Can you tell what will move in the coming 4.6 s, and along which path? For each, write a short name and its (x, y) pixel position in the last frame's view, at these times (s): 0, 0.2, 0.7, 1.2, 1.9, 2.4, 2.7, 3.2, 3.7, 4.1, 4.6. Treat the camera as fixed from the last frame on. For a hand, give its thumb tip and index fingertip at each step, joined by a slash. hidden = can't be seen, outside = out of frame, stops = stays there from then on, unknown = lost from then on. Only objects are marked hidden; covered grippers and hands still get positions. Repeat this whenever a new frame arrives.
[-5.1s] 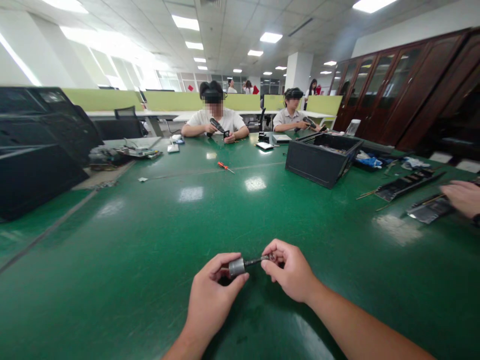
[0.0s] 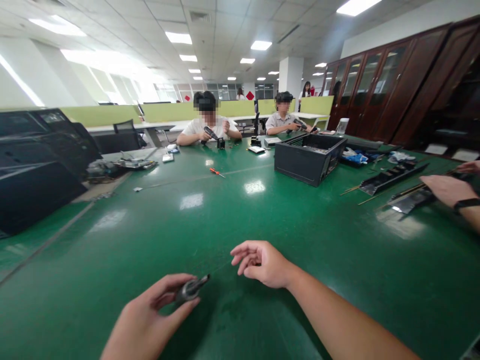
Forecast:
right hand: (241, 279)/(230, 259) (244, 278)/(232, 257) (238, 287)/(233, 275) (234, 284)/(233, 279) (236, 282)/(236, 280) (235, 282)/(236, 279) (235, 281)/(236, 277) stops

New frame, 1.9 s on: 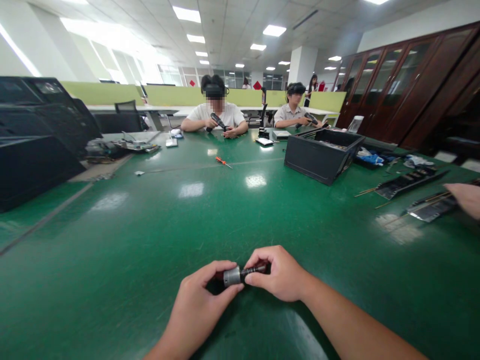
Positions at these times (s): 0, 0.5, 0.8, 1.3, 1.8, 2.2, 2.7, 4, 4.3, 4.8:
left hand: (238, 283)/(237, 269) (236, 282)/(236, 268) (234, 283)/(233, 269) (235, 281)/(234, 269) (235, 282)/(233, 269) (234, 282)/(231, 269) (233, 282)/(231, 269) (231, 280)/(228, 266) stops
right hand: (246, 281)/(246, 278) (245, 281)/(246, 277) (246, 280)/(247, 276) (245, 280)/(247, 276) (245, 279)/(248, 276) (245, 278)/(248, 274) (246, 277)/(250, 273) (248, 273)/(250, 270) stops

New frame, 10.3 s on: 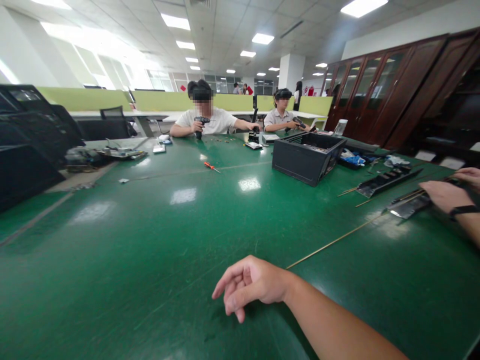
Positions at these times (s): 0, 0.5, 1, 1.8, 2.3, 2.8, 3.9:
small silver motor with black shaft: hidden hidden (181, 284) (208, 289) (213, 290) stops
small metal coil spring: hidden hidden (187, 274) (226, 280) (231, 283) stops
right hand: (224, 315)/(215, 302) (223, 322)/(213, 303) (230, 295)/(223, 264) (226, 296)/(221, 281) (224, 296)/(225, 288) stops

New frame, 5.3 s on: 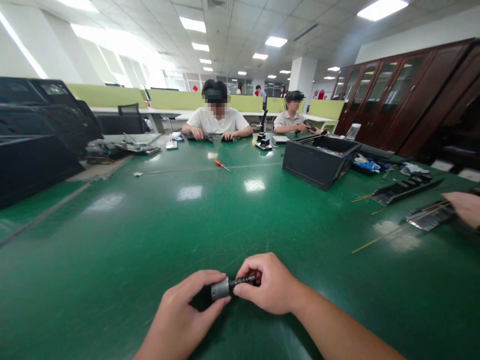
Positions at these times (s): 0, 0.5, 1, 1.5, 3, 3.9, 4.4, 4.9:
small silver motor with black shaft: (221, 289) (221, 288) (220, 288) (220, 288) (217, 286) (215, 284) stops
small metal coil spring: (243, 280) (243, 279) (243, 279) (243, 279) (244, 275) (245, 271) stops
left hand: (224, 293)/(226, 281) (225, 293)/(226, 280) (223, 293)/(225, 280) (223, 293)/(225, 280) (222, 291)/(222, 277) (220, 288)/(219, 275) stops
right hand: (237, 291)/(239, 289) (237, 291)/(239, 288) (237, 291)/(238, 288) (237, 289)/(238, 287) (237, 286)/(238, 284) (239, 282)/(240, 280) stops

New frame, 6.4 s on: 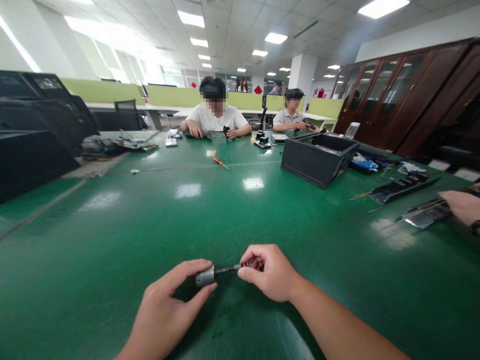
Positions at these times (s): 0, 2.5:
right hand: (239, 274)/(241, 272) (248, 243)/(249, 275)

